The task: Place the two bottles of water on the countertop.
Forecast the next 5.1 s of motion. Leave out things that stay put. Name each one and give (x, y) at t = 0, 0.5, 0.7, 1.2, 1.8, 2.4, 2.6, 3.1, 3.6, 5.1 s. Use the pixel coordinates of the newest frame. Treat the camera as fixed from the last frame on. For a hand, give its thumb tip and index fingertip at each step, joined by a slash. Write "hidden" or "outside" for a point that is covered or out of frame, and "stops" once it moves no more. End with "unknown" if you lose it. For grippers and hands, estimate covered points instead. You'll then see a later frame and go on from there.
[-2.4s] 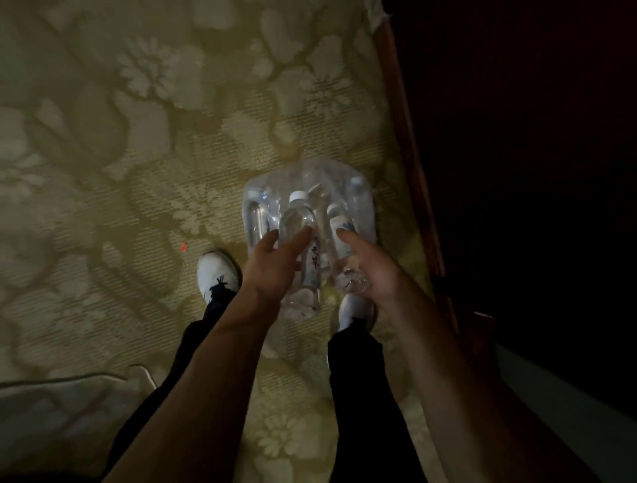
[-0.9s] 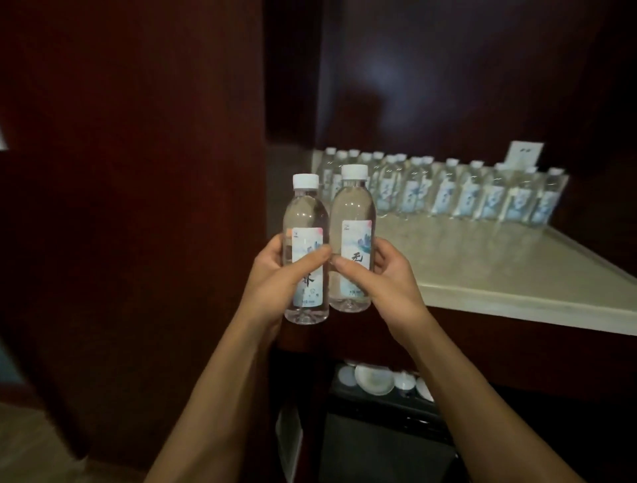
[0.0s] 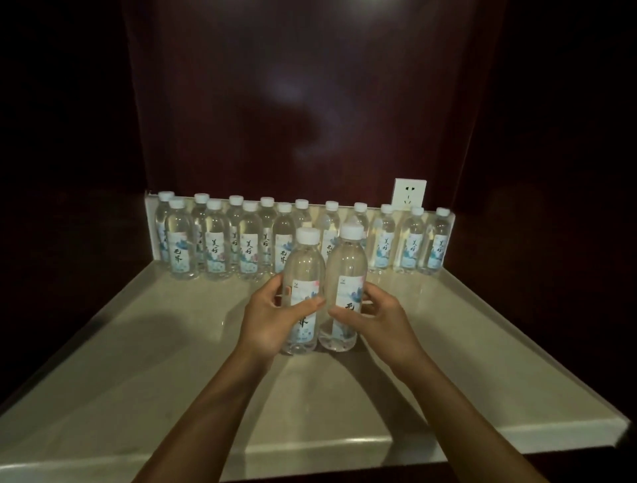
clear water bottle with white cap: (304, 292) (326, 268) (329, 259) (325, 251) (323, 241) stops
clear water bottle with white cap: (344, 289) (357, 266) (361, 259) (359, 251) (352, 243) stops
left hand: (318, 303)/(308, 281) (336, 277)/(320, 261) (336, 268)/(322, 254) (329, 282)/(310, 275) (323, 267)/(308, 266) (319, 266)/(309, 268) (318, 265)/(308, 268) (322, 268)/(308, 268) (323, 268)/(310, 269) (322, 275)/(309, 272)
right hand: (333, 313)/(339, 290) (340, 286)/(348, 269) (345, 279)/(352, 262) (339, 281)/(359, 265) (338, 268)/(354, 267) (337, 264)/(354, 263) (335, 265)/(354, 263) (340, 267)/(355, 264) stops

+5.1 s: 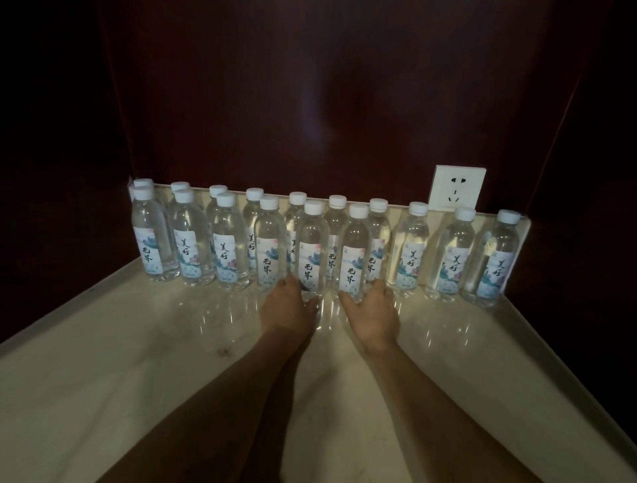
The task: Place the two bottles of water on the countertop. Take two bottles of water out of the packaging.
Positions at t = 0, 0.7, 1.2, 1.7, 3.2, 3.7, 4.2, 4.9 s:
clear water bottle with white cap: (353, 253) (343, 262) stops
left hand: (317, 293)/(301, 286) (161, 353)/(168, 354) unknown
right hand: (342, 288)/(370, 284) (201, 367)/(203, 366) outside outside outside outside outside outside

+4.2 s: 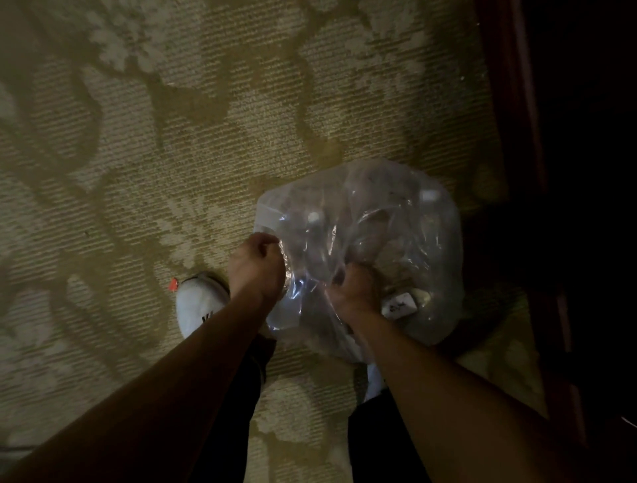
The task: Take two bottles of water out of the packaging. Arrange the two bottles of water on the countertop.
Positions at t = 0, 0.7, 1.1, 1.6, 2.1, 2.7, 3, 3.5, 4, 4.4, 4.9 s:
clear water bottle with white cap: (314, 257) (361, 292) (330, 284) (336, 280) (321, 291) outside hidden hidden hidden hidden hidden
clear water bottle with white cap: (396, 306) (396, 306) (385, 313) (389, 304) (396, 301) hidden hidden hidden hidden hidden hidden
left hand: (268, 240)/(280, 237) (368, 270)/(376, 298) (354, 283)/(318, 277) (354, 281)/(327, 279) (349, 281)/(320, 288) unknown
right hand: (319, 278)/(337, 275) (378, 292)/(356, 312) (374, 307)/(373, 296) (352, 285)/(362, 300) (409, 278)/(383, 288) unknown

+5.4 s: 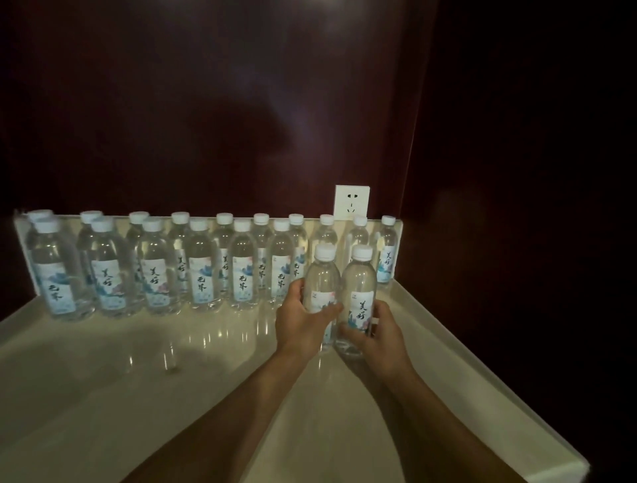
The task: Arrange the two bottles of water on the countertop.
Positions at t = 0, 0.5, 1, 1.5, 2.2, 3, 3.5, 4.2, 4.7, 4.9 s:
clear water bottle with white cap: (321, 298) (326, 275) (322, 270) (319, 263) (315, 259) (316, 260) stops
clear water bottle with white cap: (358, 301) (354, 275) (353, 267) (349, 261) (347, 258) (347, 258) (347, 257) (347, 258) (353, 259) (353, 259)
left hand: (345, 304)/(319, 281) (344, 279)/(318, 260) (334, 306)/(309, 296) (327, 294)/(313, 292) (323, 290)/(305, 288) (324, 292)/(305, 290) (323, 292)/(307, 291) (328, 294)/(308, 292) (317, 302)/(294, 295) (279, 323)/(261, 321)
right hand: (340, 329)/(355, 306) (339, 302)/(351, 283) (338, 290)/(354, 286) (337, 281)/(357, 281) (339, 285)/(355, 282) (340, 286)/(354, 282) (338, 286)/(354, 283) (339, 287)/(355, 283) (330, 298)/(345, 285) (285, 322)/(293, 319)

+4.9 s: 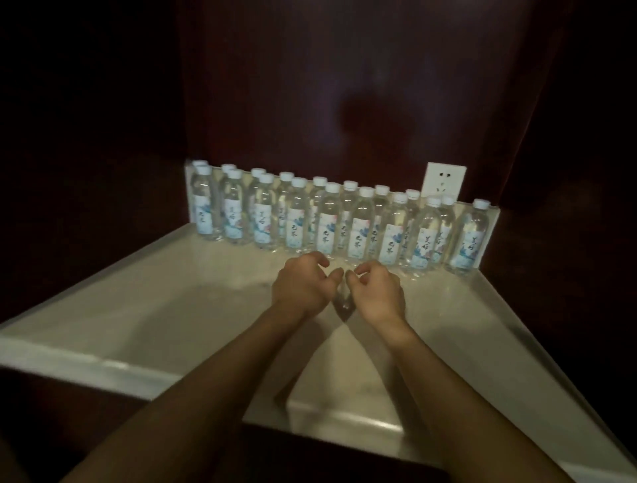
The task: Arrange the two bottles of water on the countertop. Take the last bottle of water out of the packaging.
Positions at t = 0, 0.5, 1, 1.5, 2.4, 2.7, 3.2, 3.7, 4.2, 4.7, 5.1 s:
left hand: (341, 266)/(328, 263) outside outside outside outside outside outside outside outside outside outside
right hand: (347, 269)/(355, 270) outside outside outside outside outside outside outside outside outside outside

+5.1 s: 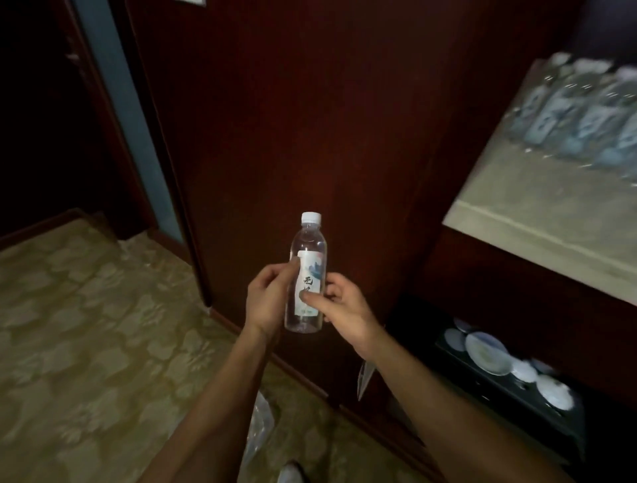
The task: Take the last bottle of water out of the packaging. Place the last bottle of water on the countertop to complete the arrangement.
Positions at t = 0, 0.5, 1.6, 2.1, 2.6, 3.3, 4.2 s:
clear water bottle with white cap: (307, 274) (514, 201) outside outside outside outside outside
left hand: (300, 260)/(302, 273) (512, 200)/(515, 189) outside outside outside outside outside
right hand: (301, 297)/(308, 280) (510, 240)/(517, 203) outside outside outside outside outside

